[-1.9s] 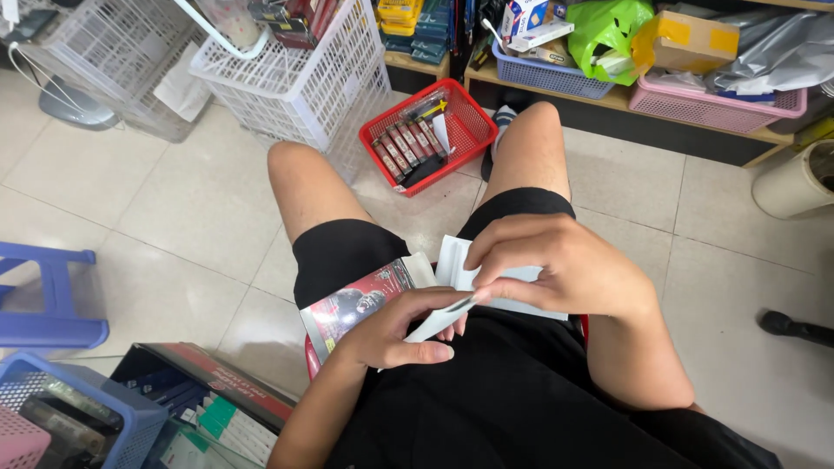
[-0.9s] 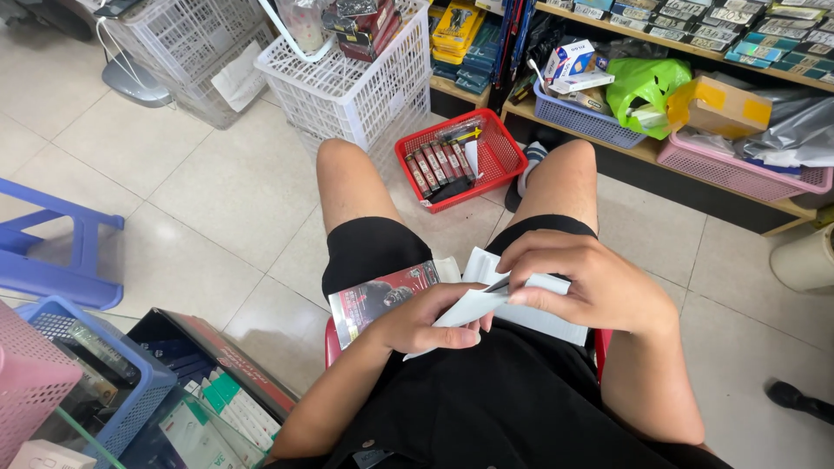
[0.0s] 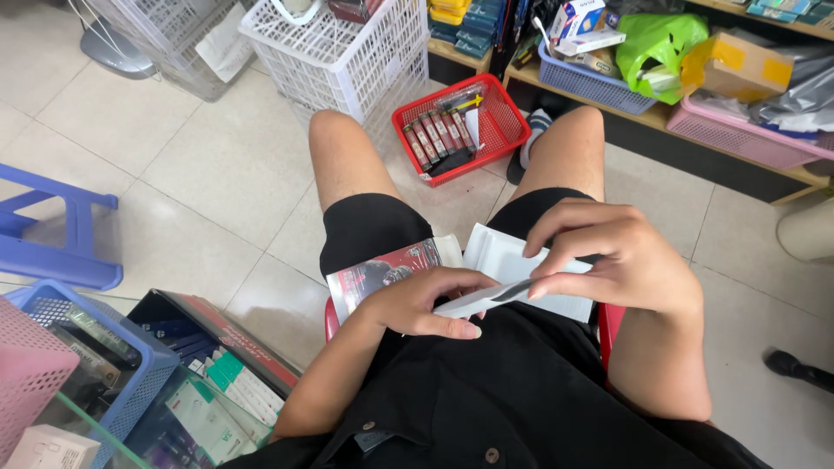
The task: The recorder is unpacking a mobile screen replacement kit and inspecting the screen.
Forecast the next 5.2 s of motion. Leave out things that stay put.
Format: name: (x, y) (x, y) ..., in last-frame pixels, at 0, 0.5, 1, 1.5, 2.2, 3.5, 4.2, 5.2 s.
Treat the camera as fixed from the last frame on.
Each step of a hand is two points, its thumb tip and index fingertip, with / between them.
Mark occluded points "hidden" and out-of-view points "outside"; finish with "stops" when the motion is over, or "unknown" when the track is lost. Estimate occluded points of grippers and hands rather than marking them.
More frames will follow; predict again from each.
white protective sleeve: (477, 302) (470, 298) (476, 302) (460, 289) (430, 284) (390, 235) (466, 253) (464, 271)
black glass screen protector: (512, 290) (506, 281) (512, 298) (509, 263) (470, 285) (415, 244) (502, 267) (635, 246)
left hand: (472, 334)/(503, 293) (471, 330)/(503, 289) (473, 338)/(503, 289) (462, 320)/(501, 294) (426, 282)/(514, 279) (391, 235)/(437, 248) (455, 274)/(467, 254) (456, 269)/(457, 266)
right hand: (535, 294)/(542, 277) (526, 284)/(520, 278) (524, 303)/(517, 288) (540, 247)/(539, 236) (499, 224)/(492, 220) (438, 275)/(397, 228) (525, 253)/(522, 237) (759, 267)/(737, 230)

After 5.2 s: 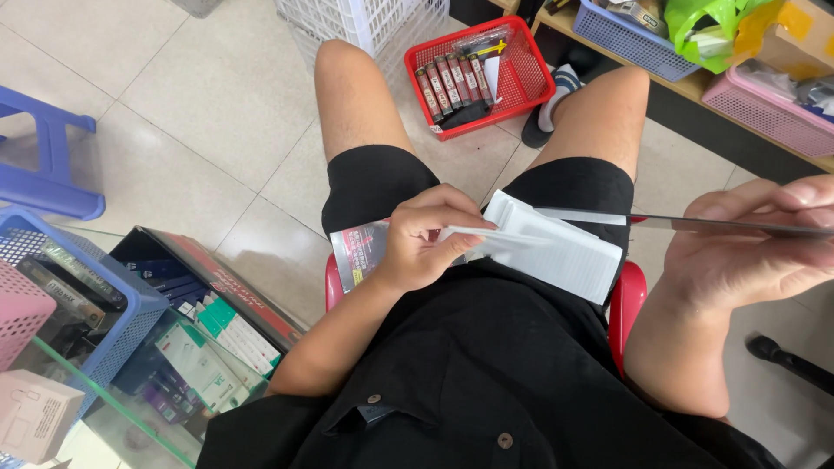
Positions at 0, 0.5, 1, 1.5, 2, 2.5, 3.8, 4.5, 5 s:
red printed cardboard box: (367, 250) (367, 250) (367, 250) (367, 250) (403, 243) (441, 211) (449, 221) (456, 222) (461, 227)
white protective sleeve: (489, 237) (469, 230) (496, 234) (476, 226) (567, 186) (577, 202) (577, 224) (597, 222) (584, 212)
black glass screen protector: (678, 224) (604, 228) (560, 203) (503, 218) hidden hidden hidden hidden hidden
left hand: (480, 235)/(481, 231) (478, 235)/(474, 221) (492, 237)/(484, 220) (474, 224)/(469, 209) (474, 235)/(452, 203) (477, 235)/(461, 150) (481, 247)/(472, 163) (489, 254)/(477, 159) (491, 254)/(484, 170)
right hand: (822, 259)/(800, 216) (725, 250)/(703, 208) (589, 203)/(639, 165) (509, 243)/(506, 211) (570, 204)/(583, 189) (590, 211)/(600, 193) (584, 236)/(581, 224) (607, 230)/(610, 211) (590, 233)/(587, 209)

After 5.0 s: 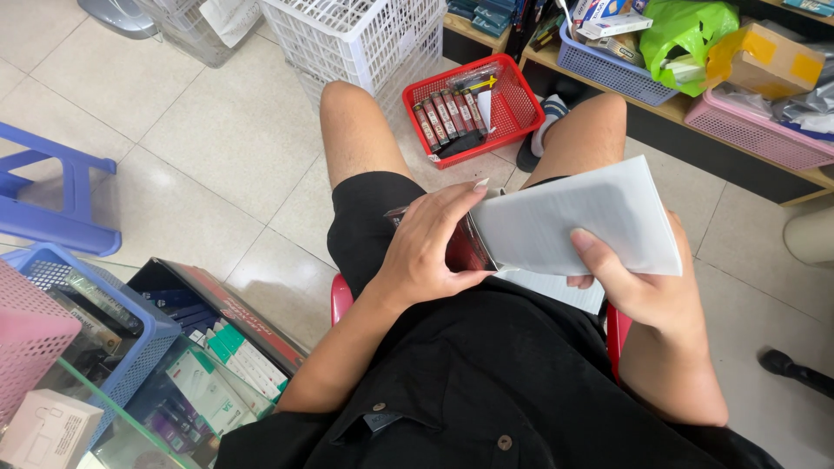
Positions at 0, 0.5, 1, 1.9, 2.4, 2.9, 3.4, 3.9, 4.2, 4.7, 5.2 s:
red printed cardboard box: (457, 241) (466, 237) (409, 263) (384, 278) stops
white protective sleeve: (576, 224) (488, 231) hidden hidden hidden hidden hidden hidden hidden hidden hidden
white protective sleeve: hidden (559, 267) (557, 265) (473, 247) (464, 260) (474, 308) (476, 269) (437, 258) (427, 262) (432, 271) (433, 284)
black glass screen protector: hidden hidden hidden (464, 310) (479, 252) (541, 267) (506, 278) (458, 220) (451, 226) (442, 229) (455, 246)
left hand: (490, 268)/(478, 188) (499, 279)/(472, 181) (462, 293)/(461, 210) (497, 293)/(454, 206) (476, 297)/(484, 209) (487, 339)/(527, 274) (465, 295)/(521, 245) (423, 218)/(495, 201) (409, 219)/(478, 186) (404, 233)/(463, 225) (411, 248)/(475, 234)
right hand: (582, 244)/(578, 221) (568, 276)/(578, 197) (538, 264)/(544, 231) (502, 234)/(516, 232) (514, 237)/(524, 206) (567, 254)/(568, 243) (558, 232)/(553, 226) (472, 332)/(456, 287) (458, 356)/(425, 309) (468, 349)/(425, 288) (486, 318)/(437, 251)

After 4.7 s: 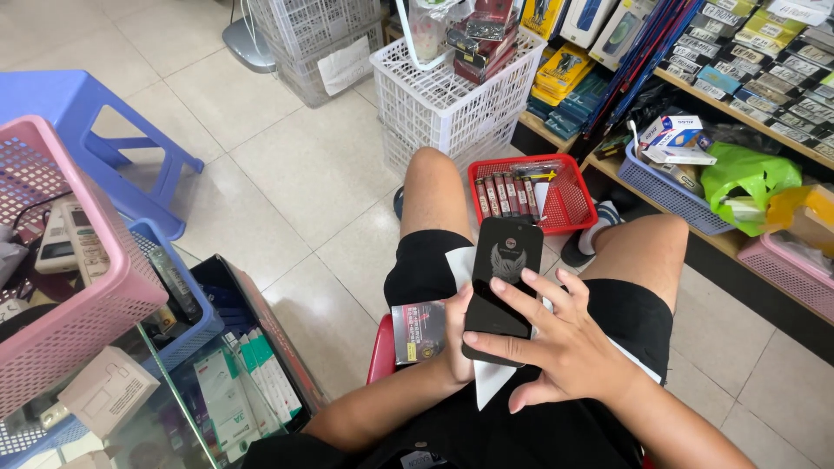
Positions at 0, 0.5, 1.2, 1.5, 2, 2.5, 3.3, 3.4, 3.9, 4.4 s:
red printed cardboard box: (425, 330) (425, 330) (425, 330) (425, 330) (425, 330) (425, 330) (425, 330) (425, 330) (425, 330) (463, 327)
white protective sleeve: (480, 326) (479, 339) (504, 346) (511, 342) (530, 314) (530, 323) (555, 335) (546, 332) (555, 340) (662, 313)
black glass screen protector: (502, 289) (512, 308) (539, 323) (543, 337) (579, 318) (686, 320) (636, 307) (617, 312) hidden hidden
left hand: (462, 284)/(518, 290) (467, 299)/(528, 301) (502, 302)/(558, 355) (512, 313)/(562, 356) (554, 339)/(572, 298) (535, 324)/(537, 314) (551, 334)/(544, 306) (550, 337)/(545, 310) (549, 328)/(548, 310) (514, 368)/(526, 302)
right hand: (509, 411)/(478, 340) (537, 384)/(496, 308) (589, 323)/(550, 259) (608, 309)/(567, 248) (587, 325)/(583, 311) (762, 351)/(730, 321) (659, 309)/(706, 292) (639, 326)/(692, 309) (559, 361)/(571, 324) (671, 332)/(697, 326)

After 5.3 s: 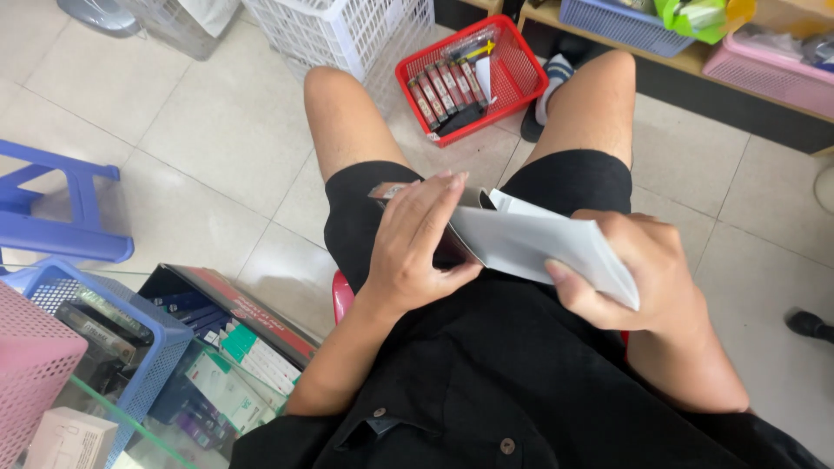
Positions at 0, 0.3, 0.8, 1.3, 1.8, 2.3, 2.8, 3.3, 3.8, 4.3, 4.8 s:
red printed cardboard box: (437, 229) (453, 239) (427, 260) (412, 252) (393, 267) (377, 274) stops
white protective sleeve: (541, 248) (483, 231) hidden hidden hidden hidden hidden hidden hidden hidden hidden
white protective sleeve: hidden (556, 248) (556, 251) (570, 253) (573, 239) (490, 195) (407, 297) (475, 288) (498, 269) (451, 258) (396, 206)
black glass screen protector: hidden hidden hidden hidden (602, 289) (471, 264) (391, 371) (493, 269) (625, 222) (511, 272) (433, 203)
left hand: (479, 252)/(456, 179) (483, 266)/(452, 174) (469, 288)/(474, 193) (470, 269)/(456, 193) (468, 248)/(463, 191) (466, 247)/(459, 170) (471, 270)/(360, 209) (491, 331)/(517, 302) (506, 315)/(542, 272) (463, 291)/(528, 253) (389, 196)/(456, 195)
right hand: (556, 258)/(573, 228) (535, 309)/(550, 222) (520, 254)/(506, 202) (540, 231)/(547, 211) (565, 192)/(572, 189) (535, 149)/(539, 132) (457, 244)/(456, 226) (512, 259)/(507, 230) (724, 178)/(730, 171) (530, 212)/(529, 201) (474, 305)/(444, 259)

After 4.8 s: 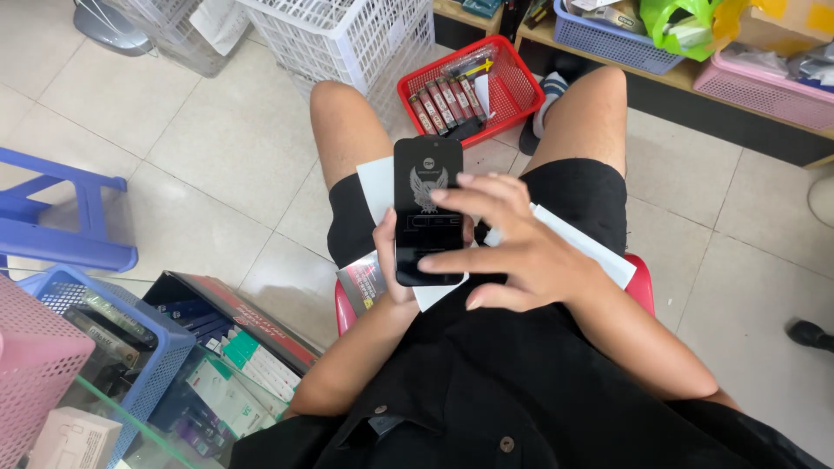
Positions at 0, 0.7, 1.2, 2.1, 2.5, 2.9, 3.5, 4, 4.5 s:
red printed cardboard box: (370, 279) (370, 279) (370, 279) (370, 279) (370, 279) (370, 279) (370, 279) (370, 279) (438, 244)
white protective sleeve: (394, 215) (380, 223) (415, 233) (460, 245) (467, 247) (462, 233) (468, 246) (493, 254) (541, 191)
black glass screen protector: (429, 211) (422, 216) (457, 233) (515, 248) (615, 204) (572, 208) (485, 219) hidden hidden
left hand: (387, 206)/(451, 204) (378, 219)/(441, 193) (409, 225)/(481, 235) (478, 243)/(482, 232) (469, 246)/(465, 237) (468, 241)/(456, 226) (463, 238)/(458, 225) (473, 242)/(468, 235) (465, 275)/(459, 208)
right hand: (468, 308)/(438, 264) (455, 337)/(404, 273) (494, 288)/(436, 233) (525, 244)/(522, 226) (718, 192)/(711, 175) (656, 198)/(670, 180) (502, 236)/(511, 211) (496, 255)/(491, 225) (578, 191)/(609, 180)

